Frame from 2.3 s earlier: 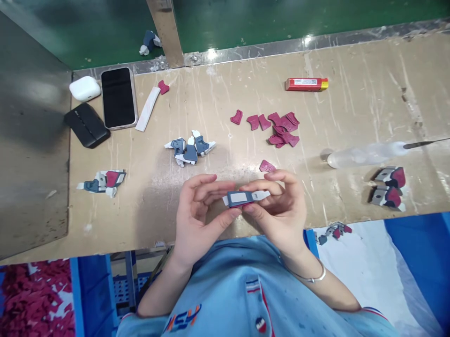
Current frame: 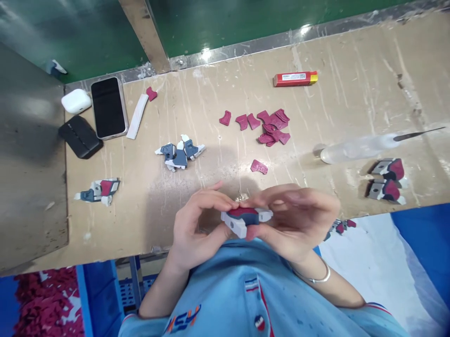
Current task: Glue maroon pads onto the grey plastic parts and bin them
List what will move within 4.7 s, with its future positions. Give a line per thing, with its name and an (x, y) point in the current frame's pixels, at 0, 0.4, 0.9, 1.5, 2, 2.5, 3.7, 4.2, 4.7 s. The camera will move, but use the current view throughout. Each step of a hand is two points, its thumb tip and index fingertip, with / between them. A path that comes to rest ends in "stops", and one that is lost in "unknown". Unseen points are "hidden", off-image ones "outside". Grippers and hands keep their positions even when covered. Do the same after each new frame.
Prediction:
grey plastic part with maroon pad: (245, 218) (239, 223) (244, 216) (243, 206) (275, 192) (316, 182) (316, 182) (407, 164) (393, 41)
grey and white plastic part: hidden hidden hidden outside outside outside outside (313, 106) (221, 218)
pair of grey parts with maroon pads: (386, 180) (386, 180) (386, 180) (386, 180) (386, 180) (399, 171) (354, 222) hidden hidden
left hand: (241, 220)/(233, 214) (246, 229)/(235, 221) (255, 223)/(239, 213) (250, 201)/(236, 210) (190, 187)/(185, 183) (241, 68)/(236, 67) (268, 5)/outside (237, 139)/(233, 133) (226, 210)/(216, 215)
right hand: (243, 237)/(281, 204) (244, 227)/(258, 204) (240, 222)/(240, 202) (230, 208)/(215, 214) (302, 193)/(287, 191) (390, 186)/(386, 176) (367, 217)/(360, 217) (372, 154)/(373, 151) (435, 132)/(401, 128)

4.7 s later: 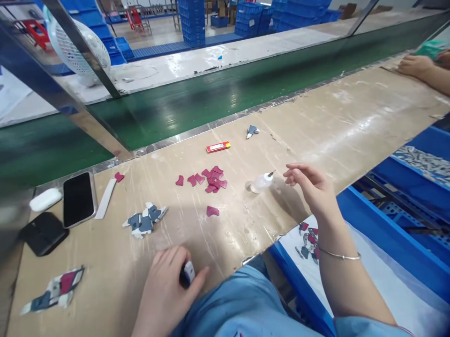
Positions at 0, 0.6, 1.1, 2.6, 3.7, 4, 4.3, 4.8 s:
grey plastic part with maroon pad: (252, 132) (254, 132) (257, 149) (250, 160) stops
grey and white plastic part: (187, 273) (188, 254) (182, 259) (187, 247) (189, 247) (190, 248) (191, 248) (186, 244)
clear glue bottle with needle tip: (261, 183) (261, 183) (261, 183) (230, 225) (234, 235) (233, 234) (232, 233) (254, 203)
left hand: (196, 263)/(189, 272) (192, 253)/(179, 238) (191, 259)/(174, 238) (199, 253)/(185, 225) (197, 254)/(186, 226) (198, 253)/(187, 226) (198, 254)/(189, 227) (196, 251)/(184, 224)
right hand: (291, 168)/(283, 166) (246, 136)/(249, 133) (249, 153)/(254, 138) (215, 239)/(214, 219) (218, 248)/(219, 228) unknown

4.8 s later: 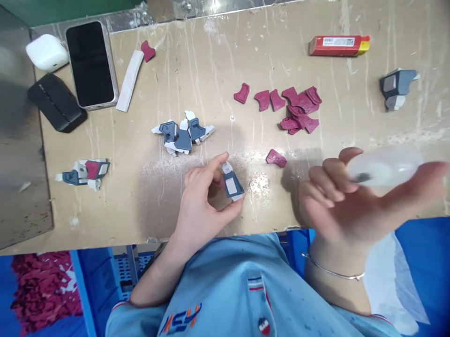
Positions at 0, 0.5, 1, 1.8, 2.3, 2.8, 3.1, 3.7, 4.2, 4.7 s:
grey and white plastic part: (232, 183) (228, 190) (235, 190) (231, 188) (237, 189) (233, 190) (238, 188) (252, 193) (254, 194) (252, 213)
clear glue bottle with needle tip: (383, 168) (413, 154) stops
maroon pad: (276, 158) (276, 158) (263, 169) (235, 191) (235, 193) (230, 192) (236, 190) (251, 203) (252, 204) (250, 209)
left hand: (235, 193)/(232, 156) (239, 201)/(225, 163) (243, 202)/(236, 163) (234, 201)/(235, 163) (246, 202)/(231, 159) (246, 201)/(235, 161) (243, 194)/(238, 167) (247, 201)/(245, 188) (251, 202)/(245, 192) (264, 247)/(242, 188)
right hand: (406, 156)/(345, 156) (358, 174)/(336, 154) (276, 158)/(272, 159) (243, 205)/(232, 201) (246, 205)/(249, 197) (243, 208)/(260, 206) (248, 204)/(270, 205) (243, 199)/(246, 188) (248, 198)/(249, 192) (243, 221)/(249, 204)

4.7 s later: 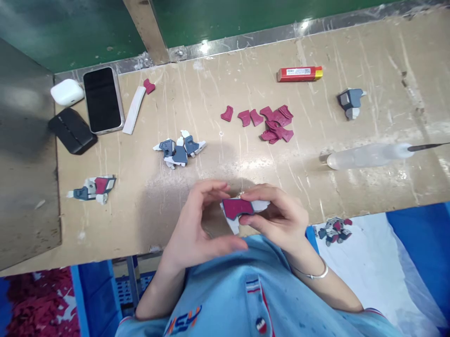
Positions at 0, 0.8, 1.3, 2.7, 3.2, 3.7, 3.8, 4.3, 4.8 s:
grey and white plastic part: (239, 211) (245, 218) (247, 214) (381, 179) (386, 180) stops
grey and white plastic part: (191, 145) (191, 145) (191, 145) (186, 145) (201, 164) (220, 187) (224, 192) stops
clear glue bottle with needle tip: (367, 155) (367, 155) (367, 155) (367, 155) (367, 155) (314, 165) (290, 171) (290, 184) (291, 184)
maroon pad: (237, 208) (243, 208) hidden (390, 178) stops
left hand: (250, 239)/(230, 191) (239, 222)/(235, 215) (242, 215)/(228, 214) (193, 157)/(183, 135) unknown
right hand: (233, 219)/(237, 204) (243, 234)/(243, 220) (243, 240)/(244, 212) (389, 185)/(389, 183) outside/(346, 151) (382, 137)/(312, 157) (338, 162)/(280, 167) (286, 189)/(271, 175) (290, 191)/(275, 175)

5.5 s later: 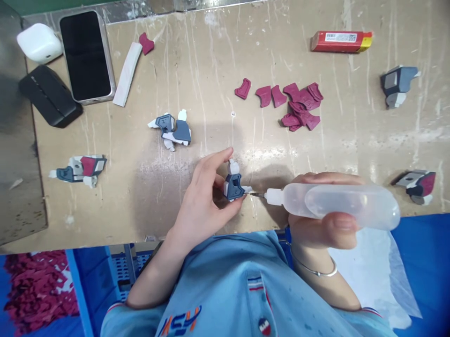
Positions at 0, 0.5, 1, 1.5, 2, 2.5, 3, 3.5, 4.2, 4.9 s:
grey and white plastic part: (234, 184) (234, 184) (234, 185) (232, 188) (232, 189) (235, 193) (238, 196) (241, 190) (238, 188) (246, 193)
clear glue bottle with needle tip: (339, 203) (331, 197) (331, 196) (413, 150) stops
maroon pad: (310, 121) (310, 121) (310, 121) (310, 121) (305, 136) (303, 151) (294, 151) (266, 181) (245, 188) (246, 196)
left hand: (236, 196)/(236, 152) (237, 195)/(236, 152) (237, 194)/(237, 155) (231, 192)/(232, 156) (231, 194)/(232, 159) (235, 199)/(238, 161) (241, 206)/(240, 166) (242, 200)/(240, 158) (238, 197)/(240, 162) (254, 213)/(243, 172)
right hand: (335, 214)/(301, 183) (330, 216)/(297, 176) (346, 204)/(309, 176) (420, 153)/(372, 146) (308, 142)/(294, 141) (312, 157)/(298, 154) (293, 163)/(286, 155) (283, 202)/(262, 194) (258, 218)/(235, 214) (267, 229)/(240, 215)

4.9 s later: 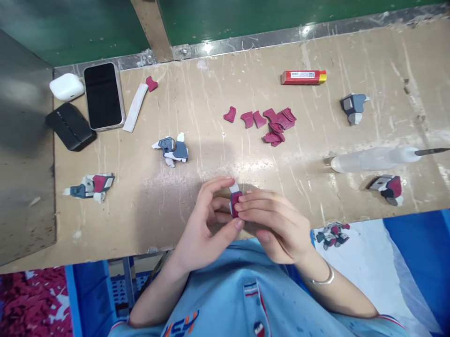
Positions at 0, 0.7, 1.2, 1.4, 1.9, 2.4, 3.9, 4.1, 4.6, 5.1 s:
grey and white plastic part: (236, 201) (232, 199) (231, 194) (234, 192) (247, 201) (248, 205) (255, 227) (256, 227) (254, 232) (360, 197)
maroon pad: (236, 203) (230, 201) (229, 194) (231, 193) (246, 210) (249, 212) (254, 218) (251, 217) (248, 226) (361, 193)
left hand: (245, 219)/(234, 184) (240, 209)/(232, 180) (236, 195)/(235, 180) (237, 196)/(233, 176) (247, 212)/(238, 183) (247, 212)/(243, 196) (247, 226)/(221, 228) (251, 229)/(222, 226) (252, 238)/(250, 222) (186, 174)/(189, 154)
right hand: (254, 230)/(232, 219) (240, 207)/(232, 204) (241, 202)/(233, 203) (242, 200)/(236, 203) (242, 209)/(241, 196) (245, 223)/(243, 197) (247, 247)/(270, 209) (252, 238)/(281, 223) (256, 242)/(289, 242) (348, 197)/(370, 200)

